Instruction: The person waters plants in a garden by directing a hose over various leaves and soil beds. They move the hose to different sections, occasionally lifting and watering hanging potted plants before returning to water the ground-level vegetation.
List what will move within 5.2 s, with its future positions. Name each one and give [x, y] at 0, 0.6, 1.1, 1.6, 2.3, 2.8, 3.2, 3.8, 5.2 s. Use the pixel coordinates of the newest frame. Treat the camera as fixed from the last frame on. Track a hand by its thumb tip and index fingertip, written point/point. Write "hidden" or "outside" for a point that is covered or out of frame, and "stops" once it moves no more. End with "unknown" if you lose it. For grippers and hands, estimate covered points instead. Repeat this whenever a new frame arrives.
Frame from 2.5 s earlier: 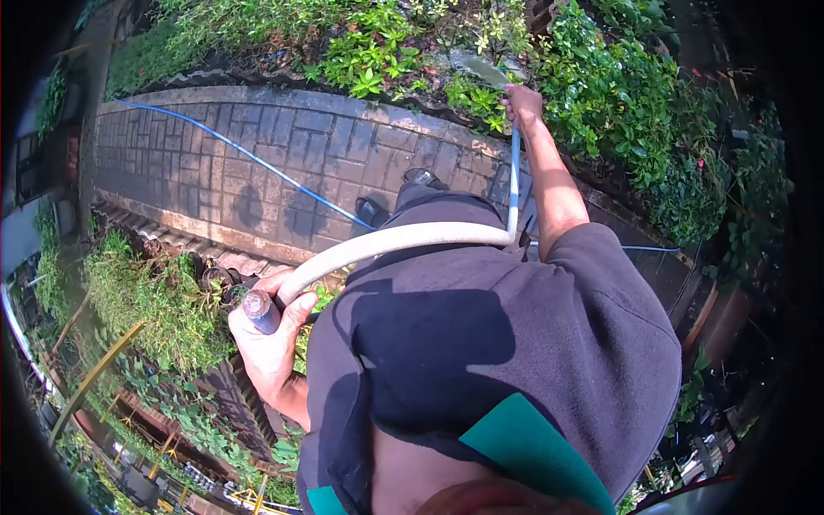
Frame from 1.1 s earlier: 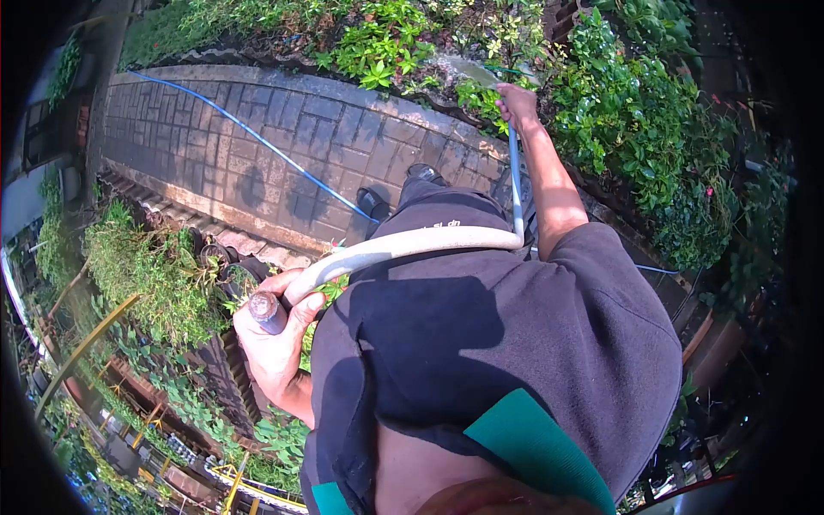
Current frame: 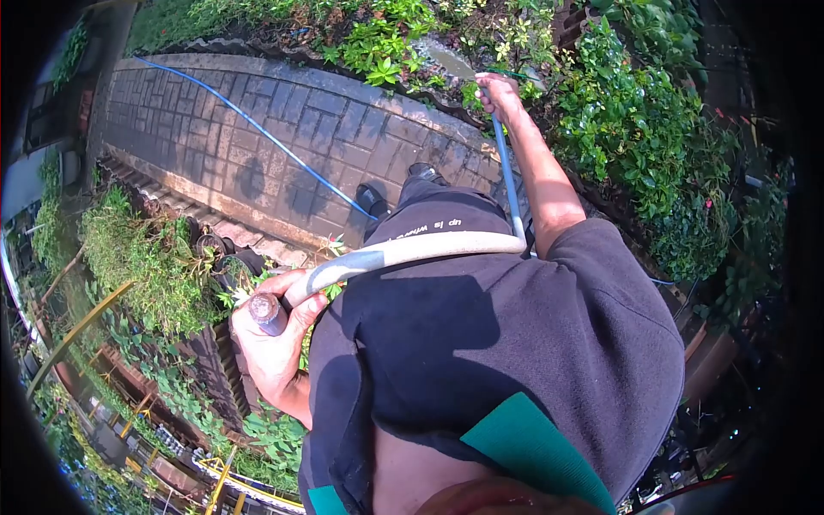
blue and white garden hose: [451, 242] [439, 235] [423, 150] [461, 210] [479, 206] [482, 176] [485, 264] [488, 281] [466, 231]
metal rod tool with blue handle: [268, 313] [255, 312] [214, 262] [248, 279] [276, 243] [285, 185] [373, 243] [396, 239] [284, 316]
left hand: [320, 302]/[299, 276] [310, 295]/[288, 270] [283, 242]/[258, 210] [337, 261]/[303, 209] [370, 233]/[340, 183] [380, 186]/[341, 136] [438, 249]/[446, 192] [442, 248]/[468, 196] [336, 297]/[309, 255]
right hand: [480, 80]/[476, 75] [446, 82]/[441, 76] [503, 77]/[499, 73] [546, 91]/[542, 87] [565, 108]/[562, 108] [583, 157]/[582, 160] [590, 176]/[587, 176] [574, 180]/[571, 177] outside

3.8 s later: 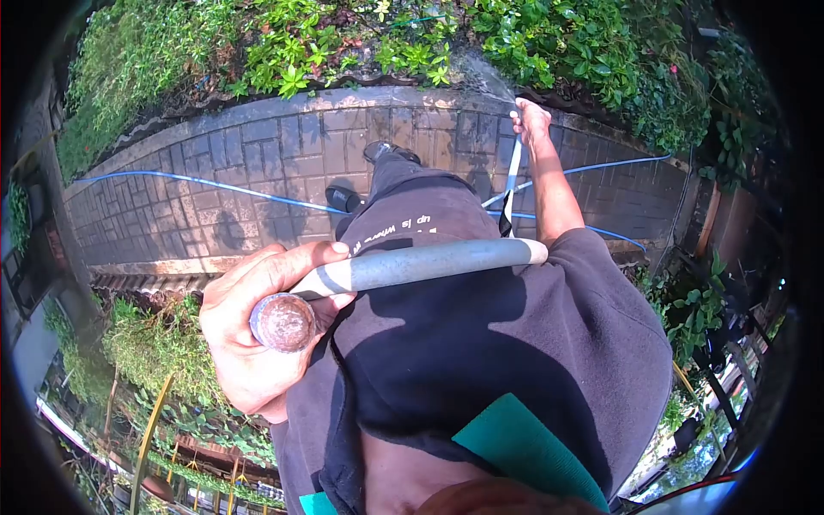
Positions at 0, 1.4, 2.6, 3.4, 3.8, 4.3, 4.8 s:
blue and white garden hose: [457, 256] [374, 254] [238, 51] [240, 49] [260, 49] [198, 41] [253, 45]
metal rod tool with blue handle: [283, 322] [247, 405] [110, 301] [88, 230] [91, 219] [87, 210] [103, 222]
left hand: [342, 297]/[333, 244] [271, 380]/[227, 366] [113, 304]/[98, 288] [94, 189]/[83, 183] [100, 176]/[90, 168] [95, 164]/[83, 159] [109, 177]/[96, 177]
right hand: [520, 101]/[515, 99] [179, 9]/[173, 10] outside outside outside outside [184, 16]/[182, 17]

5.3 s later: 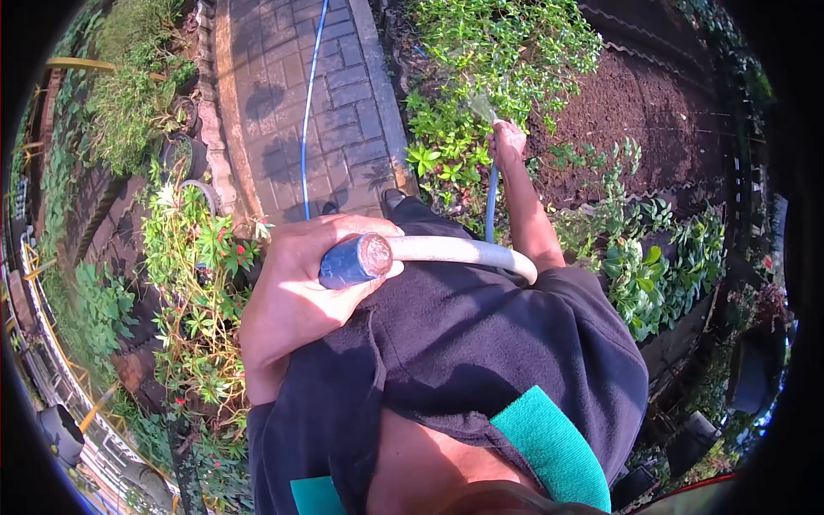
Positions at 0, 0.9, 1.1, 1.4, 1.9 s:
blue and white garden hose: [476, 252] [475, 254] [477, 255] [475, 267] [475, 272]
metal rod tool with blue handle: [355, 260] [357, 256] [362, 255] [366, 262] [373, 271]
left hand: [394, 271]/[392, 237] [390, 262]/[389, 228] [396, 262]/[396, 228] [399, 272]/[404, 234] [403, 280]/[411, 242]
right hand: [494, 122]/[493, 122] [485, 120]/[486, 121] [486, 128]/[487, 127] [518, 119]/[517, 119] [535, 97]/[533, 94]

